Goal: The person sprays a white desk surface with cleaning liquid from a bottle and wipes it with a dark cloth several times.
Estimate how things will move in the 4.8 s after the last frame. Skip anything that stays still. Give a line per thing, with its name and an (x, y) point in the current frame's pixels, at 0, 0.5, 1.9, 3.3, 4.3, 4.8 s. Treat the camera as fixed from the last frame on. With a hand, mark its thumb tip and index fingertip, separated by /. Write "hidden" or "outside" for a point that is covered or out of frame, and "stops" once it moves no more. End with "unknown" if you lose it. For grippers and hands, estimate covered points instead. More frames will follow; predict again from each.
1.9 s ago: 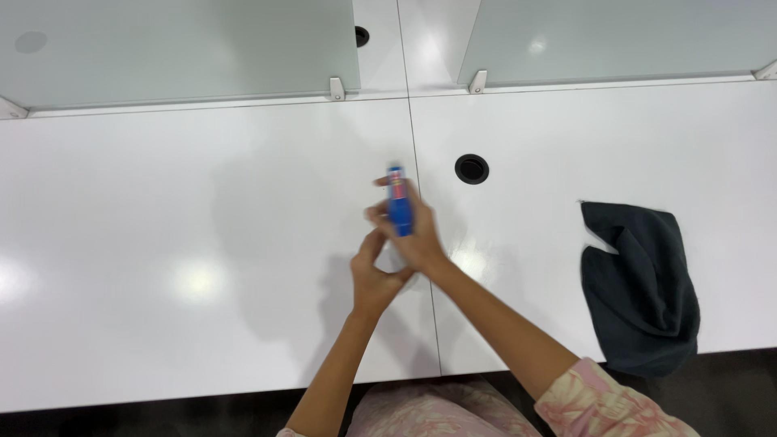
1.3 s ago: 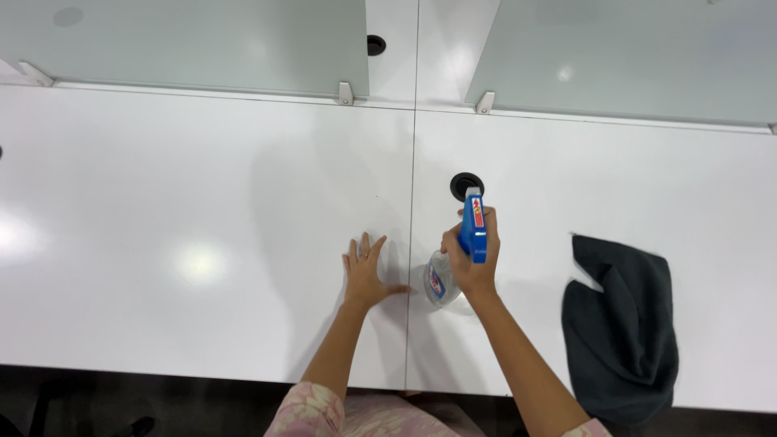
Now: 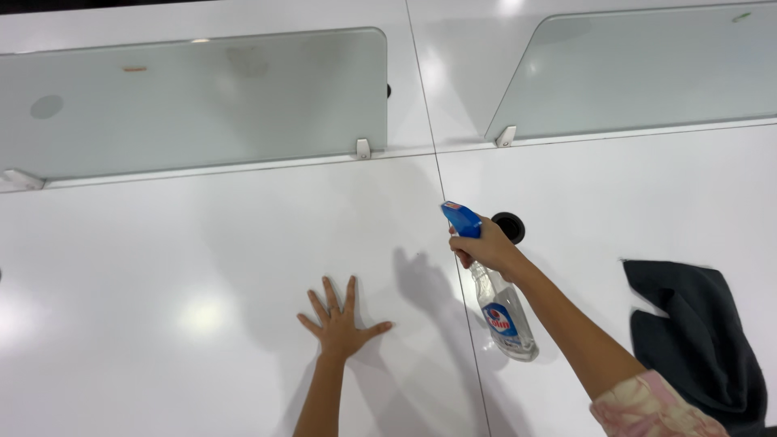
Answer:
clear spray bottle with blue trigger head: (490, 289) (460, 305) outside hidden outside outside
left hand: (393, 329)/(352, 279) (403, 327)/(358, 280) (309, 297)/(272, 270) (253, 307)/(249, 268) (152, 279)/(122, 274) (174, 291)/(108, 308)
right hand: (452, 244)/(454, 238) (454, 239)/(457, 245) (446, 301)/(451, 306) (166, 289)/(170, 256) (228, 283)/(219, 255) (240, 273)/(231, 248)

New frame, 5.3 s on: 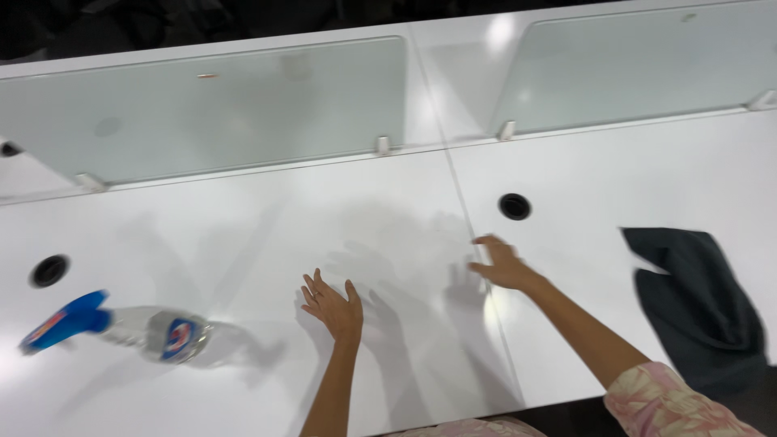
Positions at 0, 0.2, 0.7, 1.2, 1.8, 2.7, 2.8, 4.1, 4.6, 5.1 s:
dark cleaning cloth: (697, 306) (697, 306) (634, 290) (587, 270) (555, 292) (505, 232) (493, 234) (515, 240) (474, 253) (483, 224)
left hand: (348, 284)/(316, 272) (364, 278)/(337, 261) (382, 270)/(361, 251) (356, 277)/(333, 260) (316, 270)/(299, 251) (331, 271)/(306, 253) (332, 271)/(307, 252) (335, 272)/(311, 255) (352, 282)/(328, 264) (330, 269)/(308, 251)
right hand: (469, 266)/(473, 240) (562, 266)/(588, 248) (517, 292)/(539, 278) (473, 294)/(462, 281) (445, 303)/(433, 279) (433, 213)/(439, 188) (418, 219)/(424, 193) (458, 210)/(475, 188) (368, 241)/(370, 211) (422, 240)/(417, 212)

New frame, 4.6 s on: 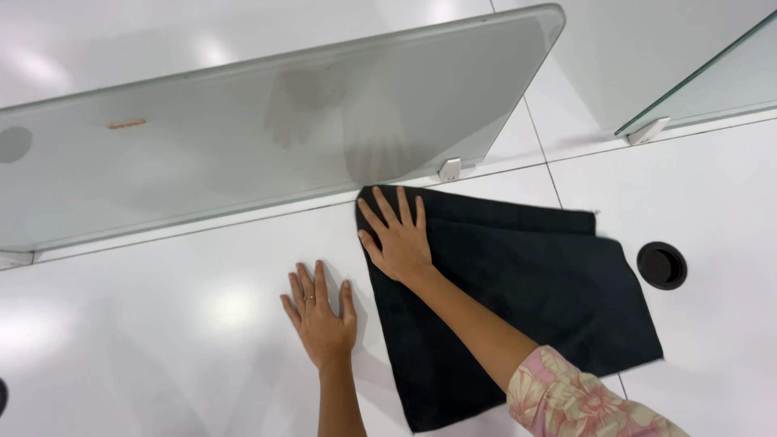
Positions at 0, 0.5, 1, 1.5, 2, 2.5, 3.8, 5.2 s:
dark cleaning cloth: (507, 297) (521, 279) (563, 262) (520, 320) (529, 323) (572, 293) (520, 305) (608, 380)
left hand: (345, 283)/(317, 263) (319, 270)/(292, 250) (323, 269)/(294, 250) (338, 279)/(308, 261) (327, 278)/(298, 259) (310, 245)/(281, 227) (328, 290)/(315, 268) (334, 352)/(321, 329)
right hand: (361, 234)/(362, 199) (423, 231)/(417, 198) (489, 198)/(502, 169) (386, 277)/(392, 240) (415, 327)/(408, 291) (481, 277)/(485, 242) (383, 276)/(384, 242) (533, 409)/(539, 371)

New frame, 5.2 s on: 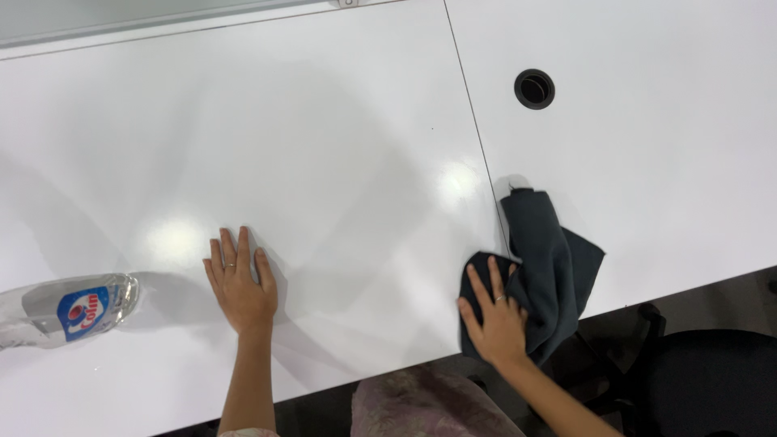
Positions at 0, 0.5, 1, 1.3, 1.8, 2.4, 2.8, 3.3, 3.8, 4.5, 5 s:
dark cleaning cloth: (532, 273) (531, 272) (489, 299) (478, 302) (507, 303) (564, 277) (495, 292) (504, 310) (488, 292) (522, 281) (528, 258)
left hand: (258, 250)/(244, 228) (264, 257)/(249, 234) (291, 276)/(275, 253) (294, 276)/(278, 251) (293, 265)/(277, 242) (295, 268)/(278, 243) (302, 267)/(284, 242) (311, 265)/(292, 242) (315, 264)/(295, 241) (241, 206)/(220, 181) (223, 178)/(194, 159)
right hand: (459, 302)/(469, 268) (453, 232)/(465, 200) (351, 271)/(354, 235) (340, 296)/(340, 259) (400, 354)/(402, 314) (482, 265)/(492, 231) (355, 299)/(351, 262) (378, 372)/(373, 337) (356, 312)/(352, 277) (437, 248)/(442, 215) (449, 184)/(456, 153)

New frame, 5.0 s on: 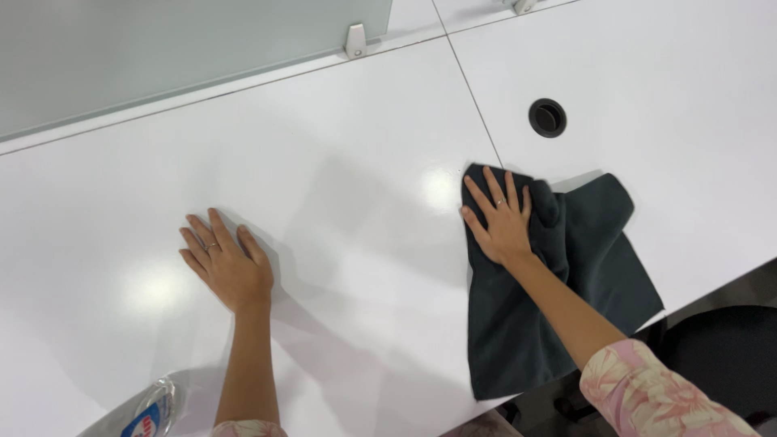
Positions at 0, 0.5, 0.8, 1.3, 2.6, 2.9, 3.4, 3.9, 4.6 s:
dark cleaning cloth: (552, 277) (503, 286) (472, 297) (439, 251) (464, 196) (446, 223) (429, 220) (440, 268) (517, 239)
left hand: (240, 228)/(209, 212) (241, 242)/(212, 225) (251, 251)/(223, 232) (256, 262)/(228, 244) (254, 259)/(226, 241) (270, 265)/(242, 246) (277, 272)/(250, 253) (260, 263)/(234, 244) (226, 233)/(205, 216)
right hand: (463, 210)/(466, 179) (364, 255)/(362, 220) (326, 280)/(321, 242) (294, 200)/(292, 162) (412, 117)/(432, 89) (312, 164)/(317, 128) (301, 182)/(296, 146) (336, 286)/(332, 248) (465, 221)/(482, 192)

